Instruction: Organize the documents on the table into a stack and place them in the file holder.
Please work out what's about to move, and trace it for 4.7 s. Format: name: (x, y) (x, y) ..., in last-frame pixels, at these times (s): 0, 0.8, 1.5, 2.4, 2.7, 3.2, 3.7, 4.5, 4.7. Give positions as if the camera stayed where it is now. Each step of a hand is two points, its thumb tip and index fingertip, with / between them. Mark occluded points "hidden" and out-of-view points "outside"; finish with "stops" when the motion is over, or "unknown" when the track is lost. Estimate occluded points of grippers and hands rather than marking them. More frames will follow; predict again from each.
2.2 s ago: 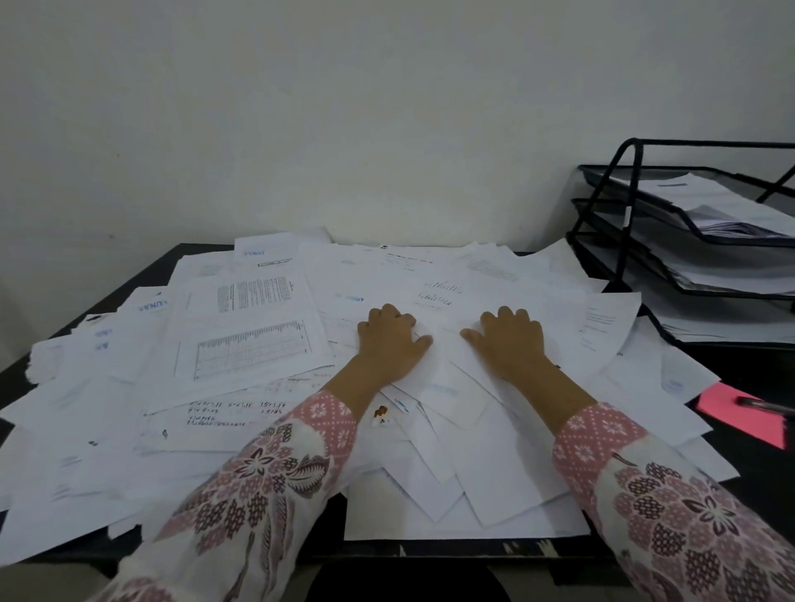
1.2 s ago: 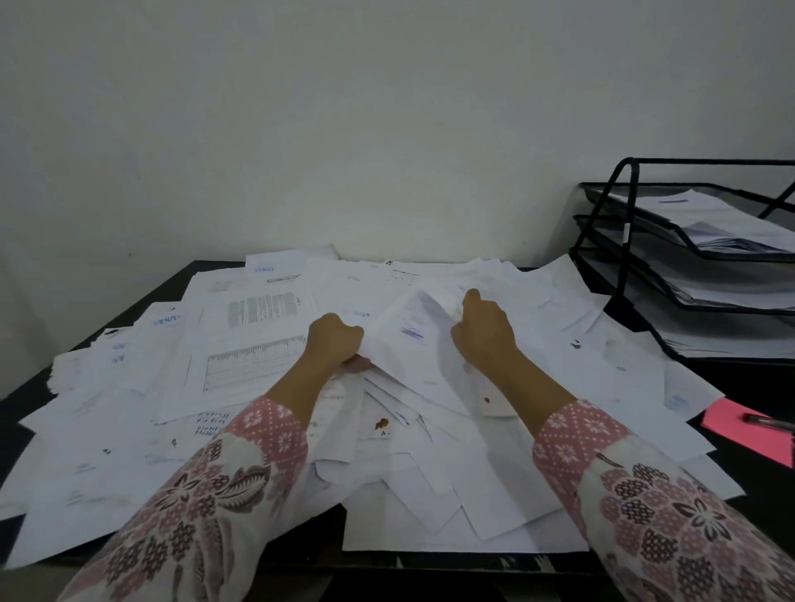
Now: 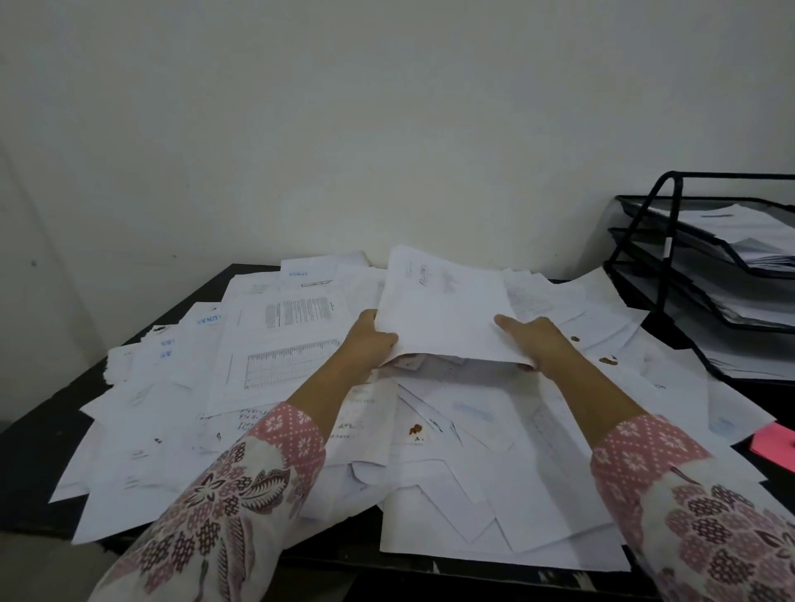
stack of white papers with handwritten list: (450, 313) (370, 325) (335, 340) (353, 317) (375, 338) (385, 325) (391, 338) (384, 212) (384, 238)
left hand: (395, 337)/(384, 316) (270, 351)/(226, 349) (282, 349)/(265, 340) (279, 338)/(274, 322) (304, 334)/(304, 320) (341, 322)/(315, 318) (336, 342)/(329, 332) (316, 226)/(308, 221) (325, 217)/(307, 210)
right hand: (494, 314)/(511, 330) (416, 333)/(426, 326) (393, 311)/(399, 335) (454, 331)/(451, 324) (439, 331)/(436, 340) (434, 336)/(437, 329) (434, 348)/(437, 347) (443, 247)/(448, 231) (452, 233)/(464, 204)

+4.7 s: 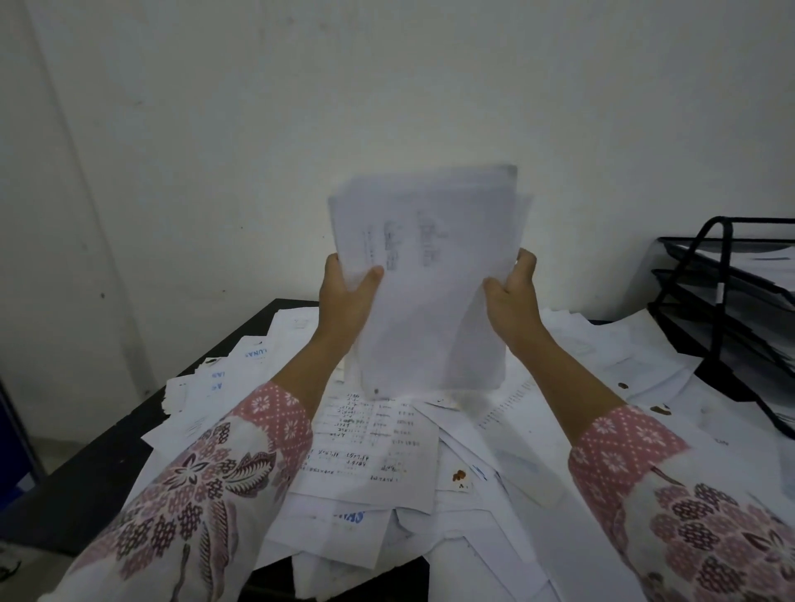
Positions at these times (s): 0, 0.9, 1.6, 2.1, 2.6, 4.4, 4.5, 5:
stack of white papers with handwritten list: (429, 283) (433, 296) (492, 342) (626, 455) outside outside outside outside
left hand: (374, 263)/(357, 256) (379, 288)/(367, 283) (434, 319)/(420, 305) (565, 398)/(555, 382) (717, 474)/(711, 448) (789, 408)/(745, 380) (790, 412)/(746, 380) (742, 406)/(716, 380)
right hand: (495, 279)/(506, 251) (503, 285)/(502, 285) (558, 301)/(561, 304) (708, 400)/(704, 392) outside outside unknown

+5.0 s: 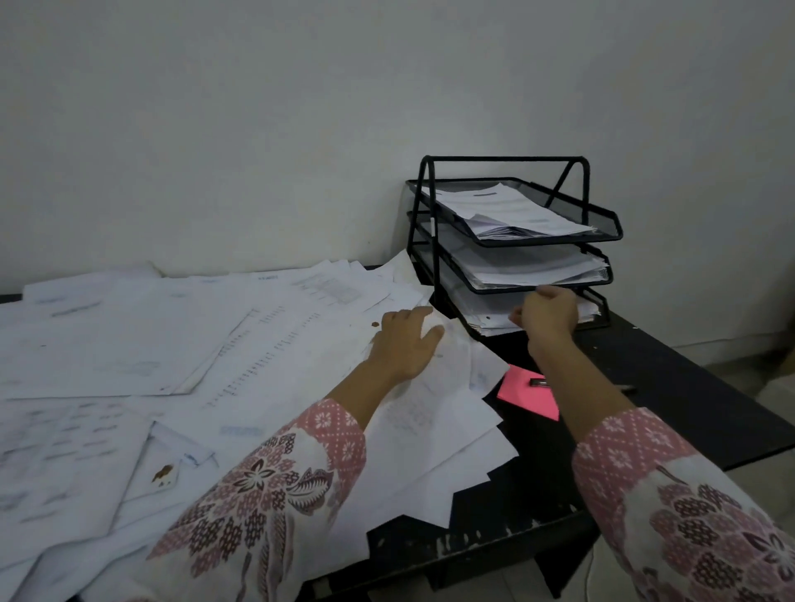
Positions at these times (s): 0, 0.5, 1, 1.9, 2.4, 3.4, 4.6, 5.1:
stack of white papers with small blue stamp: (280, 366) (280, 366) (255, 370) (227, 362) (233, 365) (130, 415) (107, 250) (121, 297)
left hand: (439, 324)/(429, 305) (255, 355)/(247, 334) (207, 359)/(193, 355) (257, 361)/(254, 379) (175, 362)/(160, 352) outside (35, 267)/(35, 238) (50, 250)/(57, 250)
right hand: (532, 304)/(535, 291) (351, 339)/(365, 345) (308, 350)/(358, 331) (308, 318)/(328, 329) (286, 341)/(309, 339) (205, 373)/(227, 351) (222, 241)/(240, 223) (235, 234)/(245, 225)

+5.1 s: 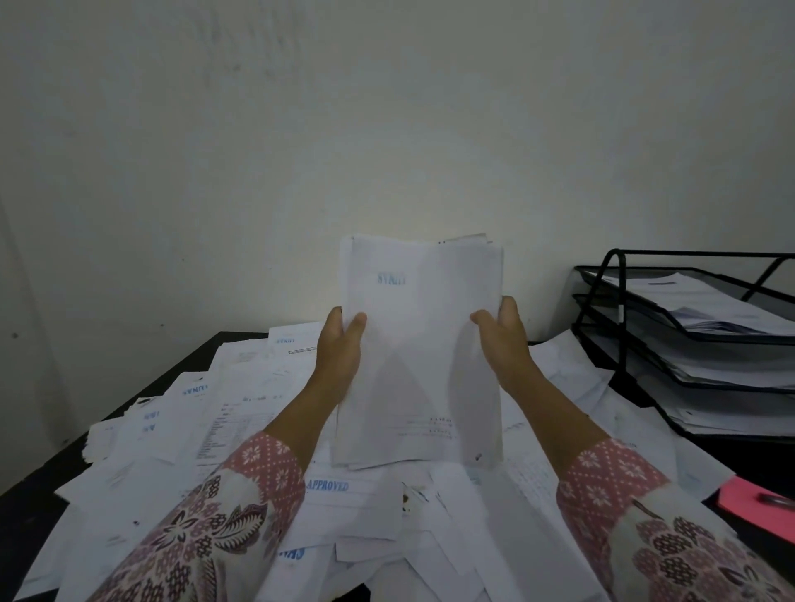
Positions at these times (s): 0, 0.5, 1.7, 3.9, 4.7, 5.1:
stack of white papers with small blue stamp: (420, 351) (434, 341) (637, 433) (728, 366) (711, 364) (711, 364)
stack of white papers stamped APPROVED: (342, 487) (342, 487) (342, 487) (342, 487) (342, 487) (350, 449)
left hand: (360, 311)/(362, 312) (386, 315)/(372, 308) (597, 395)/(577, 368) (685, 376)/(663, 351) (454, 396)/(455, 375) (315, 403)/(299, 392)
right hand: (477, 310)/(483, 303) (491, 317)/(502, 304) (742, 417)/(739, 413) (784, 377)/(788, 372) (541, 387)/(543, 385) (414, 416)/(424, 418)

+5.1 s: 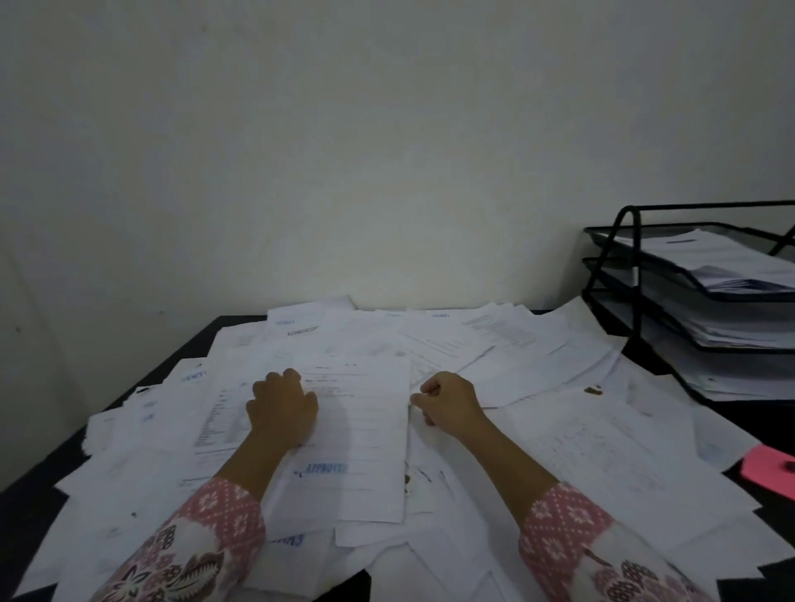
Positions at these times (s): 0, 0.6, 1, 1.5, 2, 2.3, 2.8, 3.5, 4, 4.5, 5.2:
stack of white papers stamped APPROVED: (342, 434) (383, 409) (451, 380) (460, 381) (468, 383) (465, 380) (448, 376) (416, 361) (416, 364) (379, 380) (339, 402)
left hand: (311, 386)/(294, 375) (324, 369)/(320, 357) (333, 364)/(331, 353) (375, 366)/(339, 355) (390, 363)/(349, 352) (391, 357)/(345, 348) (389, 344)/(384, 334) (359, 352)/(358, 338) (275, 406)/(236, 391) (235, 381)/(218, 384) (252, 364)/(244, 373)
right hand: (414, 394)/(424, 396) (423, 380)/(427, 383) (502, 365)/(510, 356) (501, 369)/(515, 351) (513, 369)/(531, 349) (513, 371)/(532, 347) (509, 371)/(515, 353) (465, 362)/(464, 354) (457, 366)/(462, 356) (421, 391)/(420, 375) (391, 390)/(393, 365)

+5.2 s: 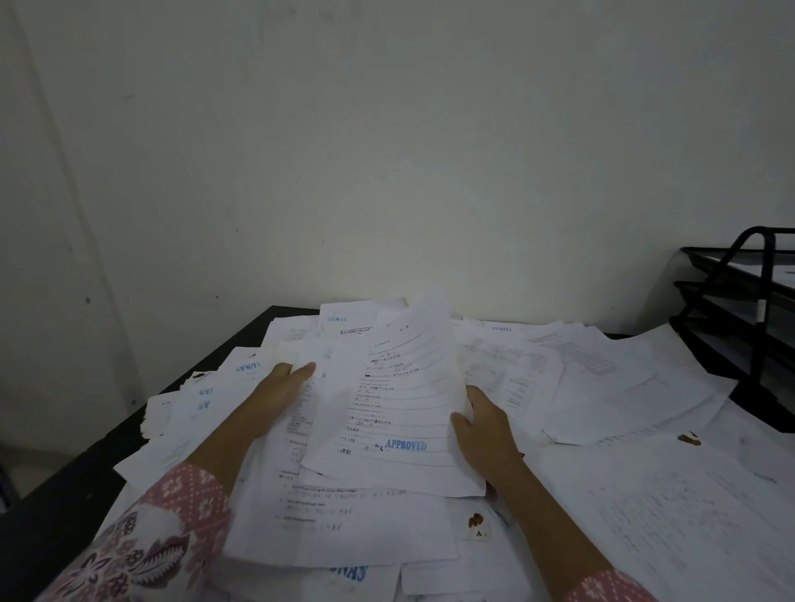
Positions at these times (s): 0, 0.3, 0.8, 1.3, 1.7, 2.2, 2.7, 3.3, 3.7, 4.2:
stack of white papers stamped APPROVED: (388, 410) (379, 413) (368, 394) (416, 399) (511, 394) (498, 392) (515, 330) (515, 405) (501, 445) (539, 289)
left hand: (312, 363)/(301, 370) (322, 378)/(311, 364) (300, 366)/(293, 332) (367, 384)/(360, 366) (416, 378)/(403, 370) (443, 383)/(413, 376) (450, 303)/(408, 295) (453, 359)/(436, 350) (452, 407)/(414, 396) (467, 282)/(446, 264)
right hand: (459, 410)/(460, 381) (440, 413)/(440, 387) (421, 394)/(438, 379) (470, 384)/(476, 371) (576, 412)/(575, 406) (542, 410)/(551, 400) (561, 327)/(571, 300) (568, 365)/(585, 374) (552, 421)/(575, 424) (615, 284)/(622, 274)

